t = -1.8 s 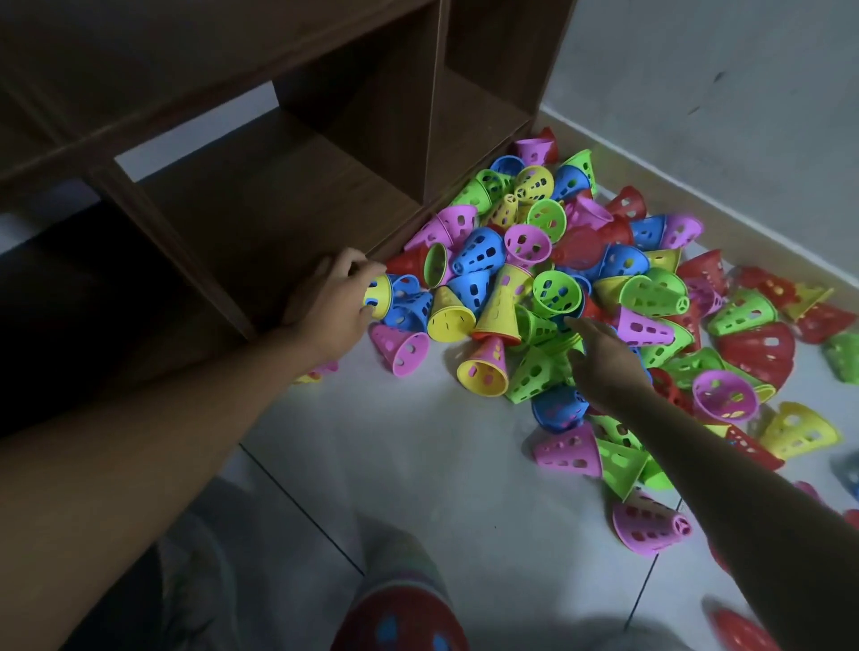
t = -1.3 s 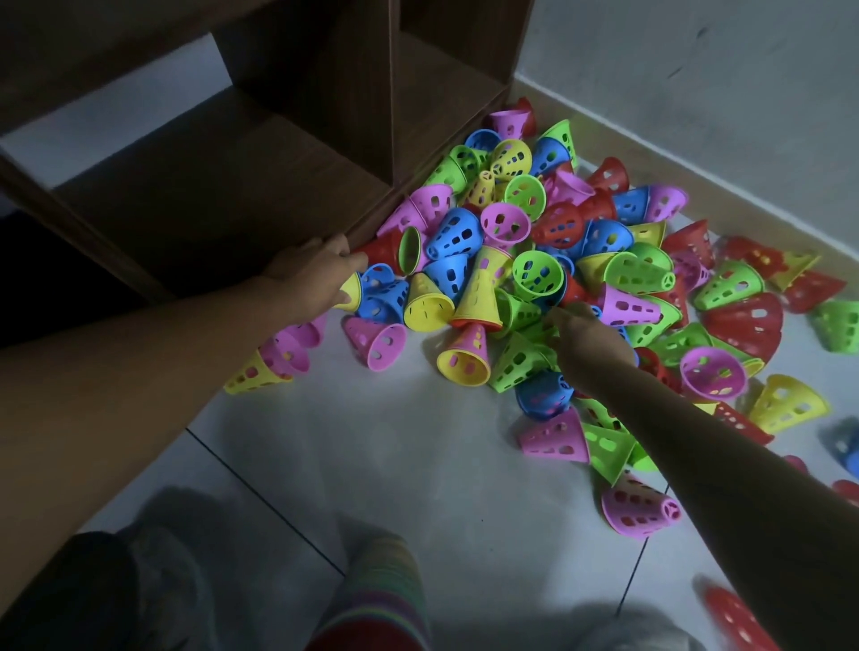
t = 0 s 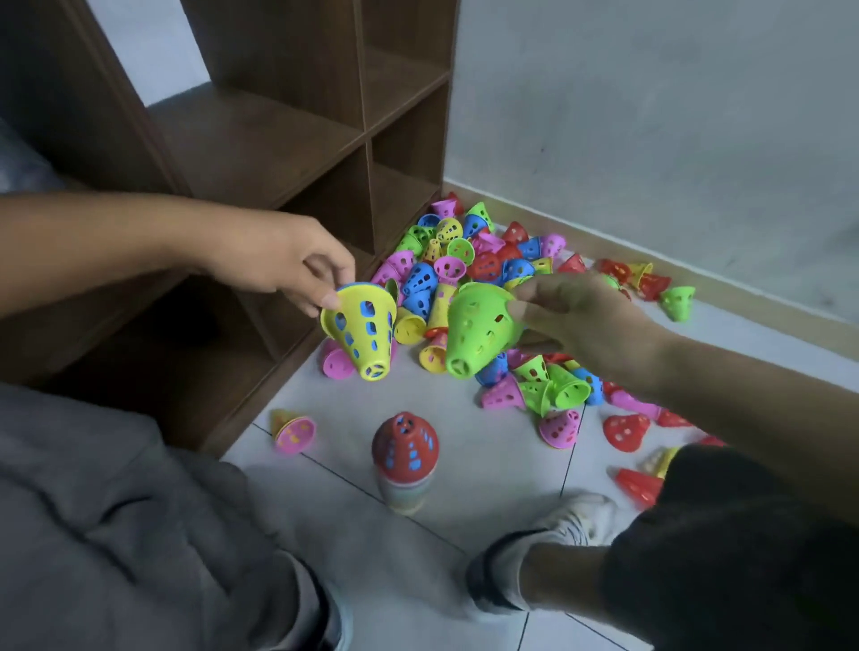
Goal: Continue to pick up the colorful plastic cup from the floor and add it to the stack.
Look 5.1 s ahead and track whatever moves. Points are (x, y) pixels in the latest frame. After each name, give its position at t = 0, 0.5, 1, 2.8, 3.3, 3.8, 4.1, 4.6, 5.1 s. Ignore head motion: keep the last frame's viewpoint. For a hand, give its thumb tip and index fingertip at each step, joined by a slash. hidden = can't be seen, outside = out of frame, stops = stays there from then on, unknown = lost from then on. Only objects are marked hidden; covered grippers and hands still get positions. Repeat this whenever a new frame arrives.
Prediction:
yellow cup with blue cup inside: (362, 326) (309, 310) (363, 347) (405, 444) stops
green perforated cup: (481, 326) (398, 429) (406, 442) hidden hidden hidden hidden hidden hidden
yellow cup with pink cup inside: (291, 430) (291, 430) (291, 430) (269, 456) (288, 438) (305, 421) (327, 397) (352, 341) (334, 259)
pink perforated cup: (503, 395) (503, 395) (503, 395) (503, 395) (503, 395) (488, 399) (450, 372) (417, 315) (385, 413)
left hand: (341, 309)/(345, 310) (286, 286)/(299, 292) (340, 322)/(353, 329) (292, 435)/(297, 426) unknown
right hand: (510, 308)/(503, 322) (425, 398)/(415, 409) (439, 423)/(431, 430) (472, 366)/(471, 359) unknown

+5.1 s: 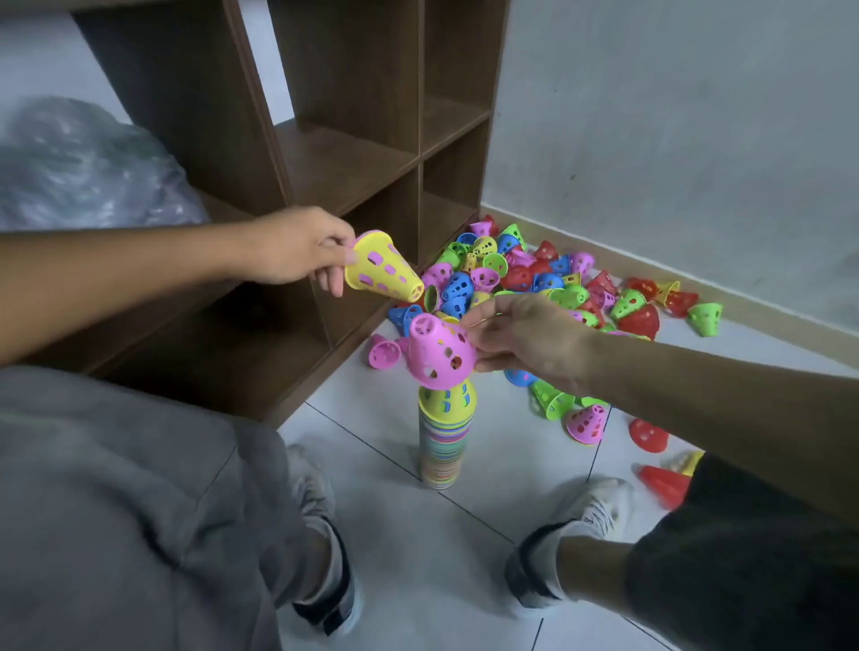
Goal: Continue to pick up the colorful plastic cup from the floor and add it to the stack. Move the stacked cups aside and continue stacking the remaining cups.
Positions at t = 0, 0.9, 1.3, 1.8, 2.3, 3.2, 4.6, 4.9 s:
tall stack of colorful cups: (444, 440) (444, 440) (444, 440) (442, 431) (401, 406) (276, 369) (371, 352) (371, 352)
yellow cup with pink cup inside: (381, 267) (437, 335) (446, 354) (444, 383) (402, 354) (259, 321) hidden hidden
pink perforated cup: (438, 350) (443, 398) (443, 398) hidden hidden hidden hidden hidden
left hand: (354, 256)/(343, 273) (405, 337)/(403, 357) (416, 363)/(417, 378) (447, 377)/(454, 356) (406, 348)/(413, 335) (248, 320)/(256, 294) (434, 342)/(436, 337) (441, 349)/(451, 341)
right hand: (474, 342)/(466, 332) (488, 338)/(483, 362) (499, 348)/(481, 383) (428, 453)/(436, 405) (378, 426)/(397, 384) (253, 388)/(281, 358) (545, 385)/(537, 370) (574, 395)/(569, 376)

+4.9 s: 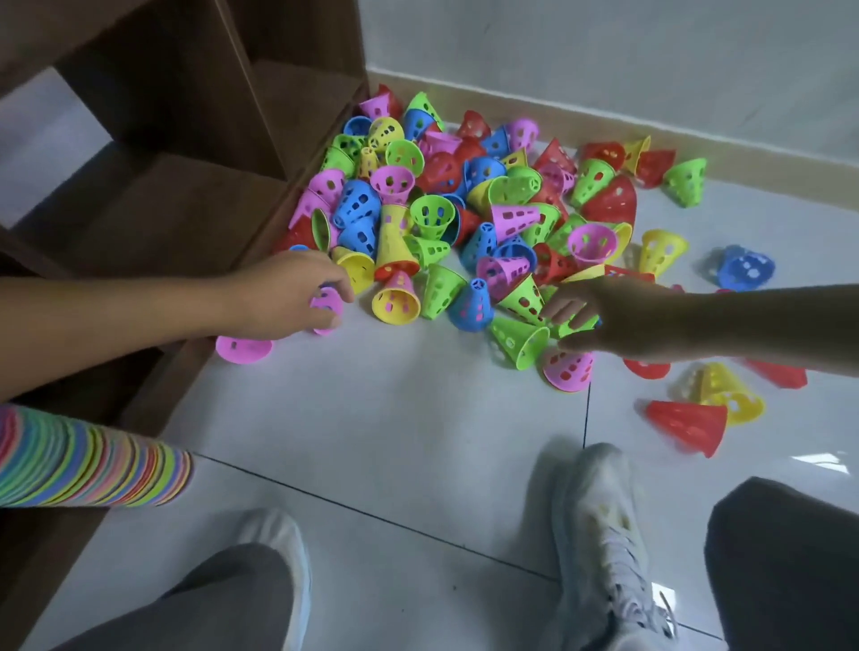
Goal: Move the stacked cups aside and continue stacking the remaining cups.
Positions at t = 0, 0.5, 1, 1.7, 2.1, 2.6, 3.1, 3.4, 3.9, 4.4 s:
pink perforated cup: (568, 368) (563, 366) (528, 377) (410, 413) (397, 407) (397, 407) (397, 407) hidden hidden hidden
pink perforated cup: (326, 309) (319, 316) (321, 317) (346, 360) (346, 367) (354, 380) (404, 395) (410, 423) (409, 432) (409, 432)
green perforated cup: (518, 340) (518, 340) (518, 340) (518, 340) (518, 340) (511, 336) (488, 349) (474, 336) (408, 366) (397, 396)
left hand: (337, 324)/(351, 308) (305, 319)/(298, 288) (317, 329)/(316, 300) (331, 363)/(343, 343) (348, 367)/(354, 347) (362, 354)/(337, 347) (417, 417)/(407, 374) (415, 441)/(415, 399) (375, 431)/(370, 383) (290, 352)/(265, 314)
right hand: (559, 351)/(544, 321) (564, 373)/(572, 338) (528, 391)/(535, 361) (435, 444)/(438, 403) (498, 372)/(509, 343) (495, 355)/(506, 338) (514, 351)/(509, 344) (502, 360)/(507, 348) (449, 375)/(444, 358) (435, 388)/(425, 384)

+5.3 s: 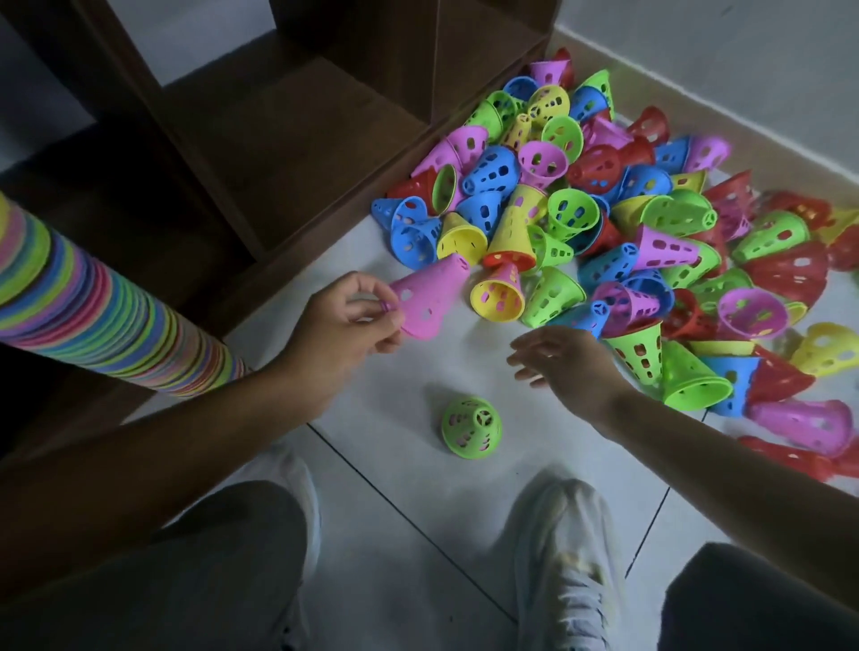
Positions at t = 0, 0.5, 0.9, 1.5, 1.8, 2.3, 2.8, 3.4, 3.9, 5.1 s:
pink perforated cup: (427, 297) (478, 374) (491, 411) (500, 419) (488, 420) (482, 423) hidden hidden hidden hidden
pink cup with yellow cup inside: (498, 293) (495, 291) (507, 313) (506, 325) (492, 326) (502, 354) (485, 420) (476, 421) (477, 426) hidden
blue perforated cup: (416, 242) (416, 242) (416, 242) (416, 242) (416, 242) (416, 242) (424, 241) (420, 259) (455, 303) (491, 433)
left hand: (400, 319)/(391, 305) (450, 401)/(457, 353) (449, 426)/(463, 391) (463, 396)/(457, 398) (457, 415)/(457, 403) (431, 375)/(430, 366) (428, 260)/(433, 216) (419, 258)/(417, 243) (424, 302)/(415, 290) (471, 458)/(481, 406)
right hand: (526, 356)/(517, 350) (499, 311)/(512, 279) (522, 299)/(514, 295) (535, 336)/(532, 328) (522, 343)/(516, 335) (538, 371)/(539, 357) (523, 419)/(507, 411) (515, 421)/(502, 417) (524, 421)/(520, 416) (695, 391)/(710, 367)

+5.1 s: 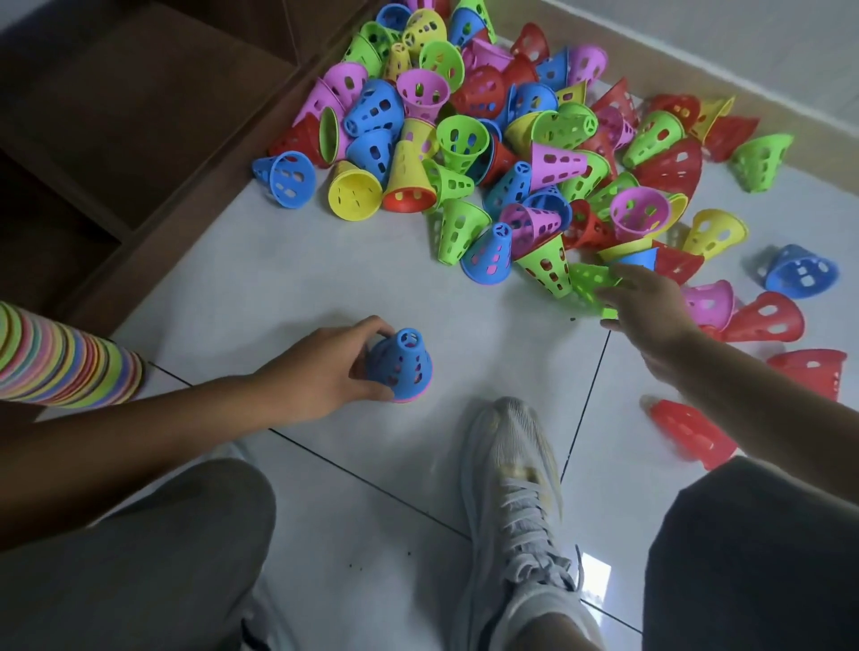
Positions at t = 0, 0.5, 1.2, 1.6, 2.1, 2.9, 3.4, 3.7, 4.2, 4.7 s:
green perforated cup: (595, 289) (507, 272) (394, 330) (396, 335) (397, 335) (395, 341) (395, 341) (395, 341) hidden hidden
yellow perforated cup: (354, 192) (354, 192) (354, 192) (355, 189) (351, 208) (385, 278) (394, 294) (398, 344) (400, 361) (396, 372)
green cup with red cup inside: (545, 264) (545, 264) (545, 264) (545, 264) (545, 264) (543, 267) (542, 280) (538, 277) (504, 266) (428, 333)
left hand: (395, 397)/(397, 345) (345, 355)/(362, 320) (314, 246)/(319, 201) (345, 242)/(344, 177) (345, 235)/(338, 189) (364, 252)/(342, 276) (359, 264)/(355, 313) (363, 314)/(362, 356) (369, 334)/(373, 365) (368, 336)/(355, 356)
right hand: (596, 290)/(608, 267) (544, 280)/(536, 267) (437, 348)/(430, 336) (434, 360)/(429, 355) (443, 366)/(441, 359) (545, 264)/(545, 232) (544, 262)/(545, 260) (546, 260)/(551, 260) (544, 258)/(537, 272) (462, 320)/(464, 343)

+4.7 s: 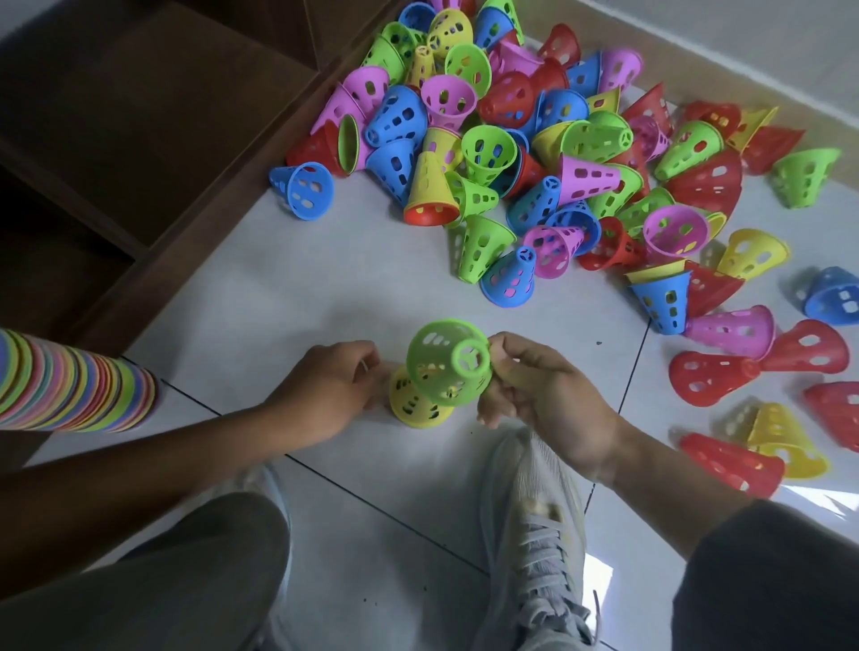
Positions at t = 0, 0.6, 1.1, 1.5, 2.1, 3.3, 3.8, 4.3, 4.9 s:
green cup with red cup inside: (450, 361) (427, 391) (427, 397) (426, 404) (426, 404) (426, 404) hidden hidden hidden
blue perforated cup: (303, 189) (303, 189) (303, 184) (308, 184) (344, 198) (407, 350) (421, 392) hidden hidden
blue cup with pink cup inside: (509, 278) (509, 278) (509, 278) (509, 278) (510, 275) (505, 310) (507, 327) (431, 387) (471, 357)
left hand: (388, 362)/(373, 383) (337, 328)/(330, 345) (315, 237)/(307, 201) (320, 225)/(304, 176) (352, 240)/(331, 191) (377, 326)/(374, 371) (386, 369)/(379, 402) (364, 376)/(356, 392) (325, 331)/(319, 343)
right hand: (490, 355)/(491, 380) (467, 378)/(455, 408) (463, 372)/(464, 398) (502, 301)/(499, 307) (511, 281)/(517, 242) (498, 331)/(510, 293) (495, 350)/(505, 317) (434, 415)/(436, 359) (477, 378)/(479, 333)

